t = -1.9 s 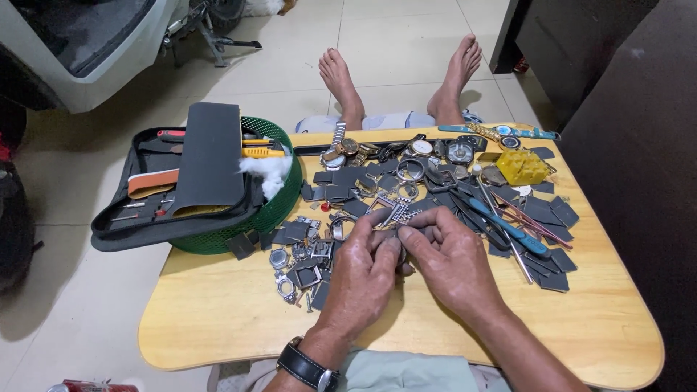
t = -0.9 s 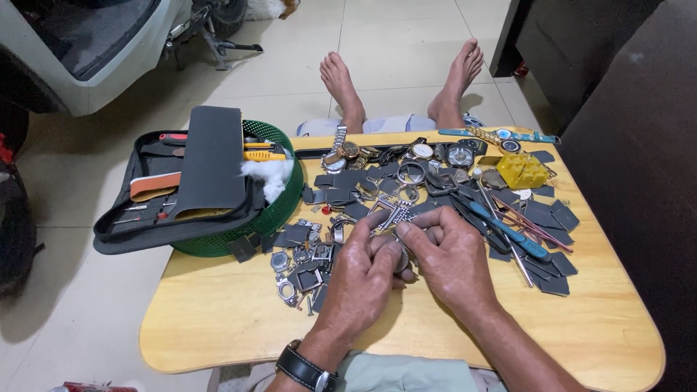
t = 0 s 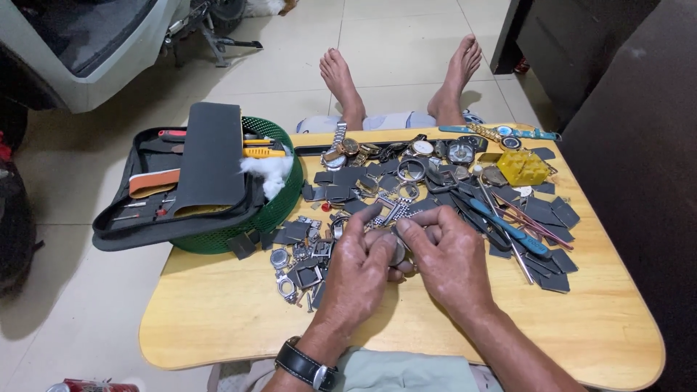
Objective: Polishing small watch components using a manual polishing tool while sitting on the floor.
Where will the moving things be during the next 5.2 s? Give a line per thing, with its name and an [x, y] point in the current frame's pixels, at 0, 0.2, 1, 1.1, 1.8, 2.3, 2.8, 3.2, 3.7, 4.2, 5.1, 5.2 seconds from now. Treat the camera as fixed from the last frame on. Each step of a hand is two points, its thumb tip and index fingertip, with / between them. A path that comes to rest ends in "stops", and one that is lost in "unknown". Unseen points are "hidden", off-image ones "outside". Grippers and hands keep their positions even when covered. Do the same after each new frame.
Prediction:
left hand: [391, 240]/[379, 205] [396, 247]/[387, 206] [392, 247]/[385, 203] [396, 247]/[386, 203] [389, 245]/[380, 202] [389, 244]/[379, 203] [386, 243]/[375, 201] [391, 244]/[379, 201] [393, 248]/[389, 205] [403, 252]/[412, 249] [398, 246]/[413, 234] [395, 244]/[410, 235]
right hand: [404, 230]/[409, 228] [407, 222]/[412, 226] [401, 226]/[405, 229] [411, 216]/[413, 218] [402, 230]/[401, 223] [399, 228]/[397, 220] [407, 220]/[405, 217] [401, 223]/[401, 218] [408, 221]/[412, 208] [413, 218]/[413, 208] [409, 216]/[410, 209] [403, 221]/[404, 213]

